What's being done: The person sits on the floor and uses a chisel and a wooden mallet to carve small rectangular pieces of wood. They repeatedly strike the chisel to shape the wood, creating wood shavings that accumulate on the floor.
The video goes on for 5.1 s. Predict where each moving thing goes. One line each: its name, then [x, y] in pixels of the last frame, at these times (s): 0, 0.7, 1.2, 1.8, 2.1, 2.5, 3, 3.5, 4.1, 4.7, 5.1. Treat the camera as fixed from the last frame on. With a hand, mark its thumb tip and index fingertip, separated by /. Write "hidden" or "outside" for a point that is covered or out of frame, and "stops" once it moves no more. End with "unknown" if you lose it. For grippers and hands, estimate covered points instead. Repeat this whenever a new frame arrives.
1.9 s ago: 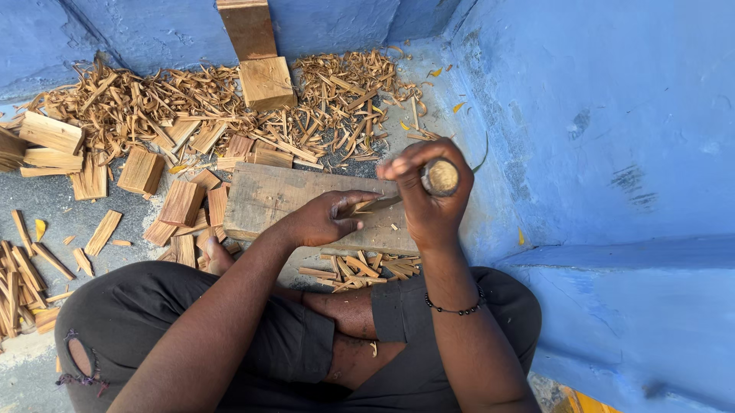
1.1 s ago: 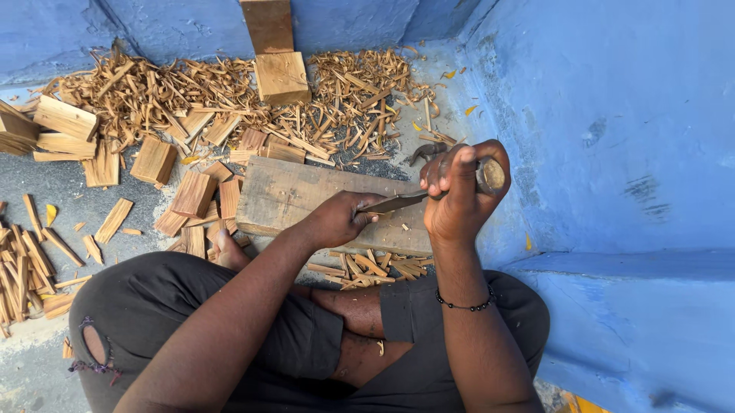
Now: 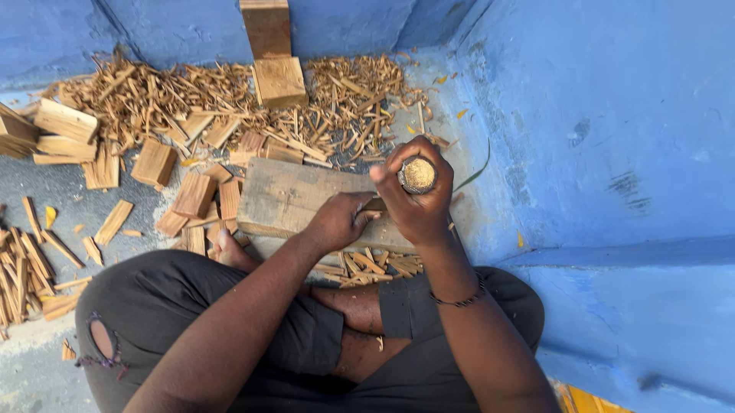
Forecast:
wide chisel with wooden handle: [402, 190] [390, 191] [388, 197] [382, 198] [380, 201] [380, 202] [402, 208] [453, 194] [448, 192] [413, 194] [429, 186]
small rectangular wood piece: [370, 210] hidden hidden hidden hidden hidden [366, 215] [366, 213] [360, 223] [367, 203] [367, 205]
left hand: [377, 215]/[381, 199] [364, 224]/[371, 209] [366, 226]/[375, 207] [365, 225]/[379, 208] [371, 219]/[375, 211] [367, 223]/[378, 213] [369, 229]/[376, 208] [362, 231]/[386, 195] [352, 233]/[368, 215] [363, 212]/[371, 192] [363, 227]/[375, 198]
right hand: [372, 166]/[393, 167] [344, 210]/[375, 160] [323, 202]/[368, 184] [331, 211]/[376, 184] [323, 199]/[364, 191] [327, 200]/[360, 193] [379, 198]/[386, 193] [447, 167]/[451, 181] [443, 167]/[452, 177] [407, 189]/[393, 184] [433, 169]/[416, 174]

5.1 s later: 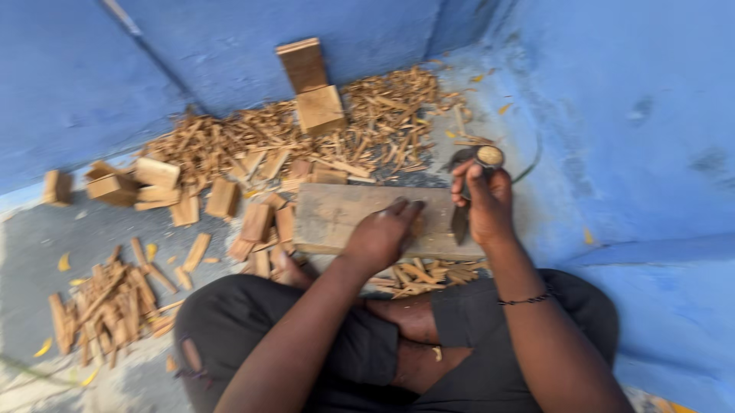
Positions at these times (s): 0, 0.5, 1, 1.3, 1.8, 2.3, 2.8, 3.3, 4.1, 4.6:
wide chisel with wooden handle: [474, 186] [484, 189] [473, 189] [487, 188] [468, 183] [472, 182] [470, 186] [502, 192] [484, 196] [470, 191]
small rectangular wood piece: [413, 212] [413, 216] [406, 211] [419, 222] [419, 222] [422, 221] [427, 219] [433, 215] [431, 218] [427, 218]
left hand: [410, 234]/[421, 204] [417, 223]/[409, 209] [409, 217]/[406, 204] [419, 230]/[421, 214] [425, 233]/[421, 217] [427, 232]/[425, 216] [427, 226]/[424, 214] [422, 225]/[427, 209] stops
right hand: [476, 168]/[460, 175] [497, 167]/[478, 175] [456, 177]/[472, 186] [488, 163]/[493, 171] [442, 161]/[452, 171] [441, 161]/[450, 173] [447, 163]/[464, 169] [489, 169]/[501, 177] [472, 176]/[484, 184] [454, 167]/[469, 171]

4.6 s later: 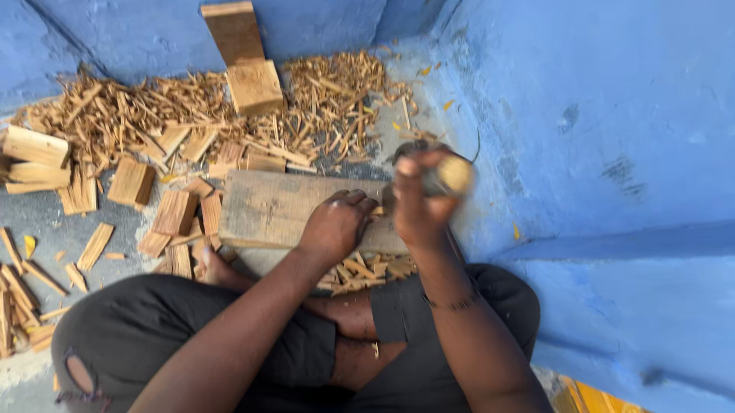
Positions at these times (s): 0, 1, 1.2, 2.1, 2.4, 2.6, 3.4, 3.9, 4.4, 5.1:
wide chisel with wooden handle: [420, 187] [408, 176] [409, 177] [421, 184] [428, 192] [435, 190] [426, 190] [431, 190] [428, 185] [437, 186]
small rectangular wood piece: [376, 211] [373, 211] [371, 210] [362, 201] [368, 209] [374, 212] [375, 217] stops
right hand: [405, 162]/[420, 167] [385, 152]/[395, 159] [387, 156]/[396, 166] [416, 159]/[425, 155] [412, 164]/[421, 170] [432, 161]/[440, 173] [398, 174]/[411, 184] [402, 176]/[408, 185] [414, 172]/[414, 174] [413, 174]/[414, 178]

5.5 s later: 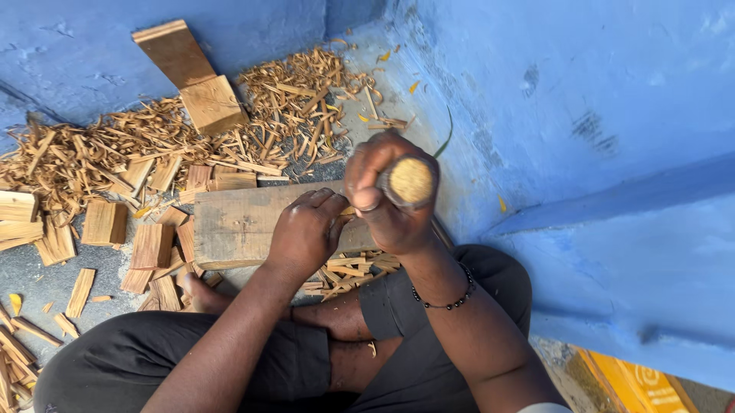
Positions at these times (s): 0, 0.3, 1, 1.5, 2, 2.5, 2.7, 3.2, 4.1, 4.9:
wide chisel with wooden handle: [388, 192] [374, 184] [368, 178] [362, 180] [360, 188] [363, 185] [361, 186] [370, 173] [393, 173] [380, 191]
right hand: [360, 199]/[371, 187] [349, 160]/[366, 161] [350, 156]/[366, 160] [335, 156]/[348, 164] [327, 166]/[348, 176] [338, 171]/[358, 177] [329, 170]/[346, 174] [352, 149]/[363, 149] [381, 145]/[393, 147] [362, 171]/[372, 154]

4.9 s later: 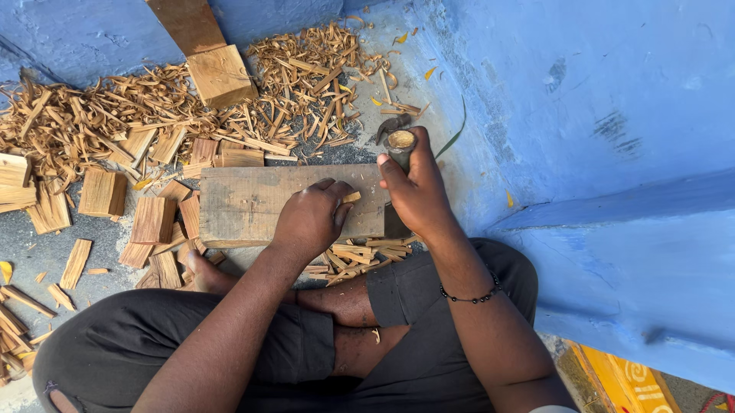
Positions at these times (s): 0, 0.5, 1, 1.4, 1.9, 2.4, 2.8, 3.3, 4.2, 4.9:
wide chisel with wooden handle: [397, 181] [411, 161] [398, 162] [396, 157] [409, 170] [405, 167] [406, 182] [410, 176] [446, 155] [401, 156]
small rectangular wood piece: [350, 197] [357, 202] [357, 203] [357, 202] [360, 194] [362, 195] [366, 199] [363, 199] [358, 195] [360, 201]
left hand: [349, 206]/[345, 192] [354, 210]/[356, 197] [353, 212]/[361, 193] [354, 210]/[358, 196] [350, 202]/[356, 188] [351, 208]/[357, 191] [351, 205]/[357, 191] [352, 209]/[356, 195] [356, 203]/[356, 189] [358, 209]/[360, 196]
right hand: [381, 159]/[392, 142] [393, 128]/[406, 141] [359, 151]/[376, 157] [368, 148]/[376, 151] [369, 155]/[391, 156] [366, 150]/[382, 158] [366, 163]/[386, 166] [376, 154]/[394, 160] [439, 120]/[450, 132] [368, 134]/[381, 149]

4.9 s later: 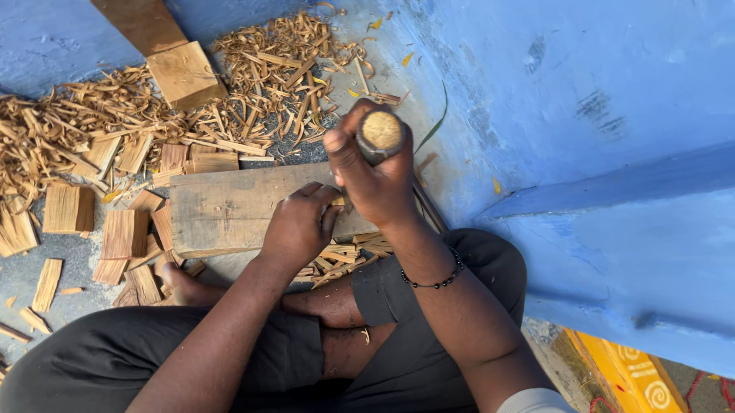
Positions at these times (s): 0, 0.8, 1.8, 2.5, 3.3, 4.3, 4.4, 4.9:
wide chisel with wooden handle: [367, 156] [365, 161] [392, 180] [348, 175] [349, 173] [365, 183] [351, 177] [355, 171]
right hand: [329, 136]/[347, 150] [324, 144]/[344, 158] [346, 181]/[368, 183] [308, 154]/[329, 166] [312, 145]/[332, 163] [326, 172]/[345, 184] [314, 153]/[333, 163] [323, 144]/[339, 152]

